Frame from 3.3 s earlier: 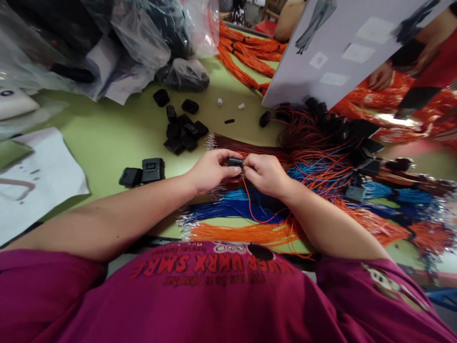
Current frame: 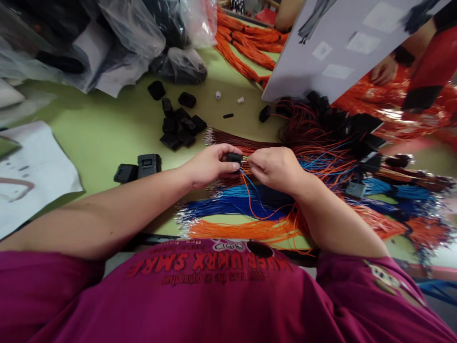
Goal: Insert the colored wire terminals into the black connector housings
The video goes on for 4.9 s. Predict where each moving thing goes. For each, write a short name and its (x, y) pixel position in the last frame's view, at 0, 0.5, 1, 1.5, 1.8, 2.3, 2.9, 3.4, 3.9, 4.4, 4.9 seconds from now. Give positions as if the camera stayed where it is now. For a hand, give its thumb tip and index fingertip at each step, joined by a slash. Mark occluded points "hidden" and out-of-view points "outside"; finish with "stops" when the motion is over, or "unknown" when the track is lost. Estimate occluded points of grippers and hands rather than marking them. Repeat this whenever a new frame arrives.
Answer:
brown wire with terminal: hidden hidden hidden hidden hidden hidden hidden (244, 136) (245, 131) (253, 159) (253, 162)
right hand: (251, 166)/(254, 170) (246, 163)/(247, 171) (248, 163)/(248, 170) (247, 164)/(248, 170) (245, 165)/(249, 171) (246, 163)/(248, 170) (246, 165)/(248, 172) (248, 141)/(245, 139) (249, 143)/(248, 138) (258, 161)/(254, 161) (257, 164)/(253, 167)

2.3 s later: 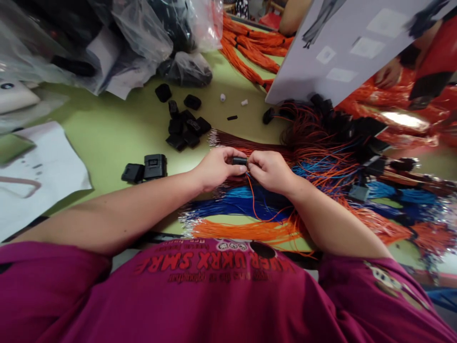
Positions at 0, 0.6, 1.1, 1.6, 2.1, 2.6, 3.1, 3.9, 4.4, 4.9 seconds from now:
brown wire with terminal: hidden hidden (248, 138) (249, 133) (257, 161) (257, 164) (253, 165) stops
right hand: (250, 164)/(252, 172) (249, 167)/(252, 173) (252, 142)/(248, 141) (253, 145)/(252, 140) (261, 163)/(258, 162) (260, 166)/(257, 168) (257, 169)/(254, 173) (251, 171)/(250, 175) stops

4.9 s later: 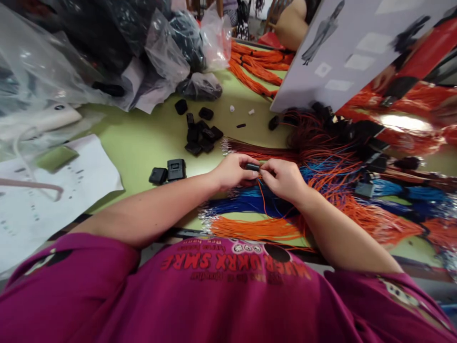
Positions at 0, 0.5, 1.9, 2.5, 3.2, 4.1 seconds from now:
black connector housing with wires: (253, 167) (252, 168) (391, 135) hidden hidden hidden
pile of black connector housings: (201, 132) (201, 132) (201, 132) (201, 132) (203, 135) (178, 175)
left hand: (257, 176)/(260, 168) (257, 178)/(260, 169) (259, 219)/(272, 193) (259, 220)/(273, 191) (220, 120)/(215, 107) (198, 179)/(205, 172)
right hand: (262, 171)/(260, 175) (261, 173)/(261, 179) (367, 143)/(365, 143) (355, 135)/(357, 123) (314, 154)/(304, 144) (252, 227)/(252, 229)

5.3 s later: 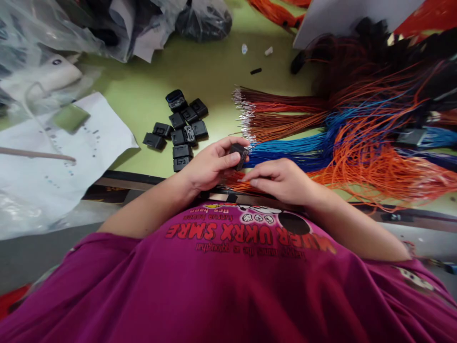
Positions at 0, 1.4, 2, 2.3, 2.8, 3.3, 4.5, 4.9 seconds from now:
black connector housing: (239, 156) (240, 162) stops
orange wire with terminal: (246, 178) (254, 171) (250, 171) (252, 171) (251, 171) (252, 171) (254, 168) (257, 173)
left hand: (245, 157)/(245, 145) (243, 174)/(246, 151) (248, 180)/(246, 155) (249, 181)/(247, 157) (250, 180)/(247, 156) (249, 177)/(247, 155) (246, 174)/(247, 154) (246, 174)/(247, 153)
right hand: (252, 181)/(242, 184) (259, 174)/(259, 180) (253, 173)/(252, 177) (254, 175)/(252, 180) (254, 175)/(252, 179) (256, 174)/(253, 179) (257, 168)/(249, 173) (267, 174)/(260, 177)

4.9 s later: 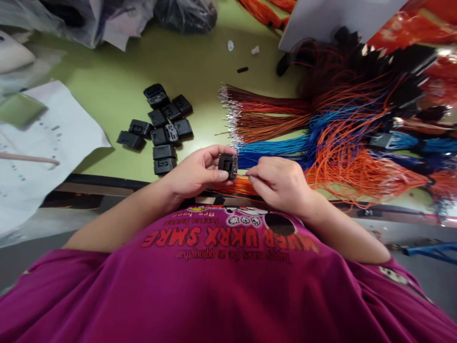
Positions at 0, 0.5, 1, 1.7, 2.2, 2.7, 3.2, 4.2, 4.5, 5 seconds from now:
black connector housing: (228, 166) (228, 167) (228, 167) (231, 169) (230, 168) (227, 164) (234, 151) (258, 145) (258, 138) (258, 139)
orange wire with terminal: (244, 175) (245, 171) (241, 172) (240, 174) (240, 174) (240, 181) (246, 170) (264, 169) (265, 163) (269, 157)
blue wire with terminal: hidden hidden hidden hidden hidden hidden (265, 141) (378, 76) (278, 139) (273, 140)
left hand: (232, 177)/(234, 155) (232, 178)/(234, 156) (235, 179)/(235, 158) (236, 183)/(236, 161) (236, 182)/(235, 161) (232, 177)/(234, 158) (242, 164)/(242, 145) (260, 156)/(264, 144) (263, 152)/(266, 137) (263, 147)/(264, 129)
right hand: (254, 176)/(247, 179) (252, 171)/(255, 180) (246, 178)/(248, 184) (241, 178)/(242, 184) (243, 177)/(244, 184) (267, 145)/(264, 149) (274, 138)/(268, 142) (364, 97)/(359, 101) (287, 141)/(281, 146) (283, 143)/(272, 148)

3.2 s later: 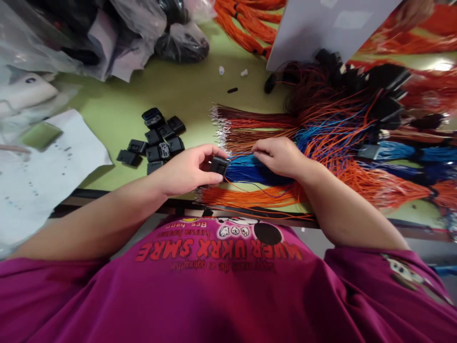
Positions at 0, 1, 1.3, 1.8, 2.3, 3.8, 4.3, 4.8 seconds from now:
black connector housing: (218, 166) (245, 159) (243, 153) (239, 155) (239, 156) (241, 161) stops
orange wire with terminal: (230, 184) (251, 182) (249, 176) (250, 171) (249, 172) hidden hidden hidden
blue wire with terminal: (251, 155) (338, 100) (256, 156) (254, 156) (251, 164) stops
left hand: (225, 179)/(227, 160) (246, 169)/(251, 158) (247, 166)/(251, 151) (242, 163)/(247, 145) (242, 164)/(245, 148) (246, 174)/(244, 156) stops
right hand: (259, 152)/(255, 155) (329, 117)/(326, 120) (265, 158)/(260, 162) (262, 159)/(255, 163) (257, 166)/(257, 173) (251, 171)/(252, 176) stops

